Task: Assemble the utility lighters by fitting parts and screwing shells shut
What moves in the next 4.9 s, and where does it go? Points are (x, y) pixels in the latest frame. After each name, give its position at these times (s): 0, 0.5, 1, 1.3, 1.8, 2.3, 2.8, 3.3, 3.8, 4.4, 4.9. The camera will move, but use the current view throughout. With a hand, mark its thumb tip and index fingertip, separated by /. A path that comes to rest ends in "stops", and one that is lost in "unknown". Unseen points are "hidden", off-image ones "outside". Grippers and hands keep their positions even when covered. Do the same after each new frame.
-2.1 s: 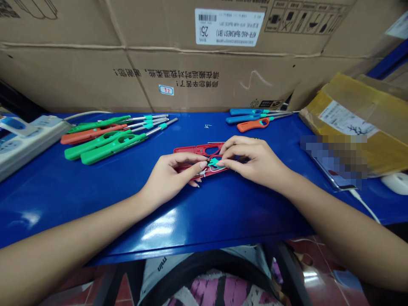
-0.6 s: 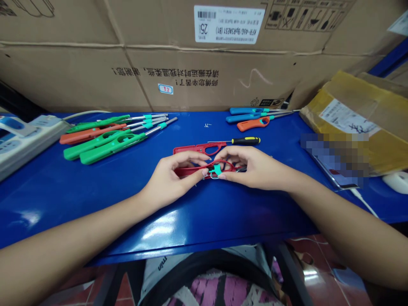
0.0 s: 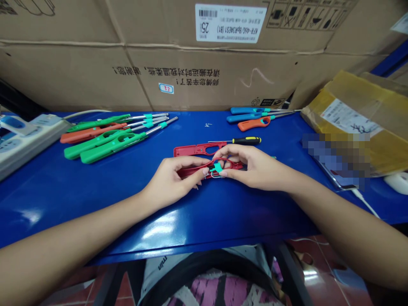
left hand: (211, 172)/(212, 163) (208, 170)/(210, 162) (208, 172)/(212, 163) (205, 168)/(210, 161) (211, 170)/(210, 165) (211, 174)/(211, 158) (212, 170)/(207, 162) (210, 165)/(203, 161) (209, 171)/(203, 167) (205, 168)/(204, 163) (206, 168)/(205, 163)
right hand: (220, 174)/(214, 163) (222, 178)/(218, 165) (224, 178)/(221, 169) (226, 173)/(218, 162) (220, 181)/(218, 163) (224, 165)/(213, 161) (217, 168)/(208, 165) (222, 164)/(221, 158) (220, 177)/(220, 169) (240, 168)/(236, 171) (239, 167)/(234, 171)

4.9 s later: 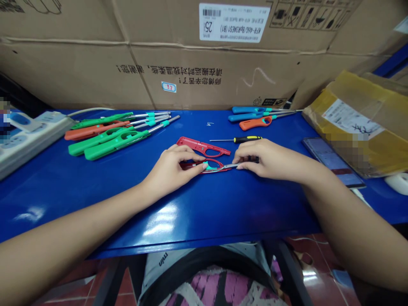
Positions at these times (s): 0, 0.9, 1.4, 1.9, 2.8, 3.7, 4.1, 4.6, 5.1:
left hand: (208, 166)/(207, 161) (208, 167)/(207, 162) (208, 167)/(208, 162) (210, 168)/(208, 161) (210, 174)/(209, 162) (208, 172)/(208, 174) (209, 170)/(208, 172) stops
right hand: (241, 165)/(235, 169) (241, 169)/(236, 173) (242, 171)/(235, 173) (242, 170)/(237, 172) (221, 171)/(230, 171) (221, 170)/(230, 171) (223, 170)/(228, 170) (217, 173)/(217, 173) (218, 171)/(215, 173)

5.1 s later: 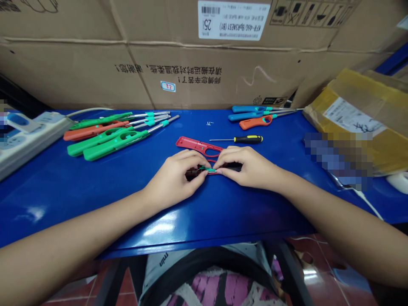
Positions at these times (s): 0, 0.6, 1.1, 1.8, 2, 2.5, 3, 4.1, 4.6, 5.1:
left hand: (207, 172)/(211, 170) (200, 171)/(211, 164) (204, 171)/(213, 164) (197, 168)/(215, 163) (196, 166)/(213, 160) (202, 165)/(202, 160) (203, 170)/(200, 167) (206, 176)/(212, 171) (204, 176)/(216, 173) (204, 175)/(216, 173)
right hand: (218, 171)/(215, 173) (223, 168)/(215, 172) (226, 167)/(218, 167) (229, 170)/(231, 169) (233, 169)/(235, 170) (241, 169)/(245, 170) (240, 170)/(243, 172) (234, 171)/(237, 171) (230, 169)/(234, 170) (226, 170)/(233, 169)

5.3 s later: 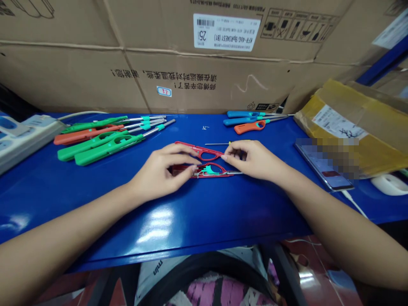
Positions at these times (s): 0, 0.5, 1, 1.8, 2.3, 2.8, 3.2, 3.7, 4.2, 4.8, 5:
red lighter shell cover: (200, 152) (198, 153) (206, 149) (210, 158) (207, 157) (206, 172) (206, 174) (208, 174) stops
left hand: (195, 166)/(201, 164) (186, 155)/(185, 140) (194, 158)/(194, 149) (182, 171)/(191, 158) (190, 166)/(190, 150) (192, 183)/(195, 171) (191, 184)/(195, 172) (195, 184)/(199, 172) (198, 185)/(202, 171) (195, 185)/(197, 173) (195, 182)/(199, 171)
right hand: (223, 159)/(226, 162) (225, 158)/(225, 157) (235, 152)/(236, 151) (229, 161)/(235, 161) (226, 162)/(233, 163) (232, 176)/(230, 175) (236, 177)/(237, 178) (238, 179)/(240, 178) (239, 180)/(243, 178) (234, 180)/(242, 178) (232, 177)/(239, 174)

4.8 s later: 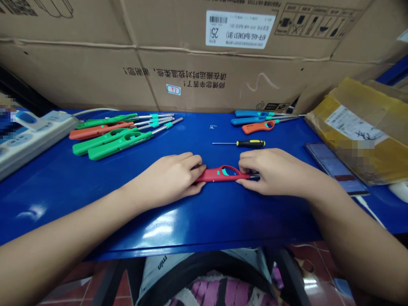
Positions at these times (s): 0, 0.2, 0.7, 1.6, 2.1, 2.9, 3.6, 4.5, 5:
red lighter body with green trigger and metal nozzle: (220, 176) (220, 173) (216, 173) (216, 160) (219, 171) (218, 162) (222, 171) (227, 170) (225, 172)
red lighter shell cover: (217, 173) (217, 171) (212, 172) (211, 160) (214, 170) (211, 161) (217, 169) (222, 172) (221, 172)
left hand: (202, 183)/(204, 171) (202, 180)/(207, 169) (208, 180)/(210, 177) (206, 162)/(210, 160) (211, 182)/(220, 165) (205, 169)/(215, 157) (211, 176)/(216, 164) (212, 168)/(196, 183) (212, 167)/(199, 178)
right hand: (242, 179)/(250, 178) (240, 177)/(247, 173) (218, 177)/(213, 175) (232, 167)/(225, 155) (225, 177)/(215, 164) (235, 167)/(228, 166) (221, 180)/(230, 177) (228, 169)/(228, 163) (227, 160)/(227, 168)

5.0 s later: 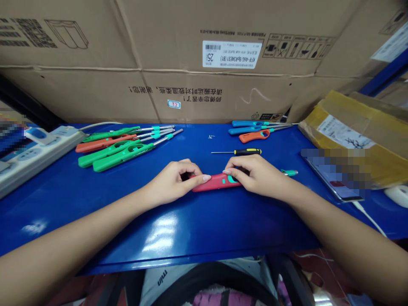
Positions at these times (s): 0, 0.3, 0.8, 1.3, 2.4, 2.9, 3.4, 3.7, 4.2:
red lighter body with green trigger and metal nozzle: (224, 181) (223, 175) (220, 171) (222, 168) (223, 178) (224, 179) (230, 186) stops
red lighter shell cover: (220, 181) (218, 175) (216, 171) (217, 167) (218, 177) (219, 179) (225, 186) stops
black and yellow screwdriver: (240, 152) (240, 152) (240, 152) (240, 152) (238, 145) (241, 138) (242, 143) (237, 148) (231, 152)
small silver screw: hidden hidden hidden hidden hidden (216, 128) (203, 156) (193, 178) (200, 181)
left hand: (211, 176)/(200, 187) (205, 164)/(202, 180) (202, 169)/(206, 168) (204, 172)/(204, 166) (205, 184)/(208, 174) (207, 187)/(210, 175) (199, 170)/(200, 169) (189, 176)/(198, 173) (198, 184)/(205, 181)
right hand: (225, 170)/(226, 177) (229, 168)/(229, 170) (230, 179)/(227, 171) (238, 170)/(234, 170) (241, 150)/(246, 152) (243, 143)/(245, 145) (251, 141)/(254, 149) (246, 145)/(249, 152) (238, 150)/(243, 156)

